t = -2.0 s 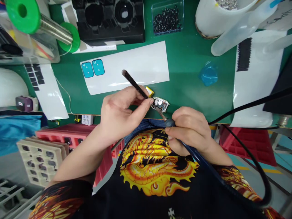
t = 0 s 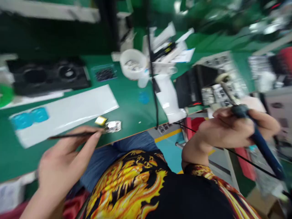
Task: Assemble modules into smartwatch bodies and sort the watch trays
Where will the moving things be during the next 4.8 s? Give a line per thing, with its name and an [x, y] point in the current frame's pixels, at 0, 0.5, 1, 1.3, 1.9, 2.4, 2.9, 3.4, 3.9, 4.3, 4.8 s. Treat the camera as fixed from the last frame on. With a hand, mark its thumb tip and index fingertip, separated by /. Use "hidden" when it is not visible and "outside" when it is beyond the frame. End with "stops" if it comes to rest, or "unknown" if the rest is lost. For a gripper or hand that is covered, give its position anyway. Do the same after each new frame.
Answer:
metal tweezers: hidden [56, 143] [27, 144] [65, 133] [58, 132] stops
smartwatch body with yellow battery: [113, 127] [113, 127] [113, 127] [115, 123] [98, 144] [94, 146] [93, 156] [97, 166] [92, 155] [91, 157] [101, 152]

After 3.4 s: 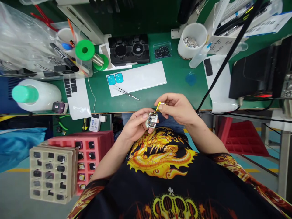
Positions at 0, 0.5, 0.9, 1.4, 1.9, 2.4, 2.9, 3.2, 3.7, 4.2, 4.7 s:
smartwatch body with yellow battery: [152, 120] [149, 113] [149, 113] [152, 114] [153, 112] [154, 115] [154, 115] [154, 115] [155, 114] stops
left hand: [147, 115]/[154, 113] [145, 110]/[147, 105] [146, 111]/[147, 106] [149, 110]/[152, 106] [153, 110]/[154, 107] [153, 109]/[156, 108] [154, 111]/[157, 108] [155, 112]/[156, 108] [154, 114]/[158, 109] [159, 117]/[160, 108] [157, 118]/[158, 109]
right hand: [155, 108]/[155, 106] [153, 116]/[150, 112] [155, 116]/[149, 117] [154, 118]/[152, 120] [154, 118]/[153, 121] [158, 115]/[156, 115] [157, 114]/[156, 115] [157, 114]/[156, 115] [157, 113]/[155, 114] [158, 111]/[155, 107] [155, 112]/[153, 109]

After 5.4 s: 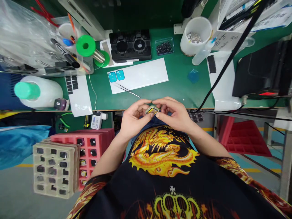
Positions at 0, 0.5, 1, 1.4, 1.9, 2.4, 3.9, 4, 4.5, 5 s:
smartwatch body with yellow battery: [152, 110] [150, 104] [129, 96] [109, 93] [106, 94] [103, 94] stops
left hand: [155, 115]/[151, 102] [149, 103]/[151, 96] [123, 96]/[128, 90] [99, 90]/[108, 88] [99, 94]/[108, 87] [95, 96]/[104, 85] [94, 96]/[103, 86] stops
right hand: [156, 114]/[153, 105] [156, 107]/[153, 106] [153, 104]/[151, 101] [139, 99]/[134, 94] [140, 97]/[137, 95] [140, 91]/[141, 80] [141, 94]/[142, 90] stops

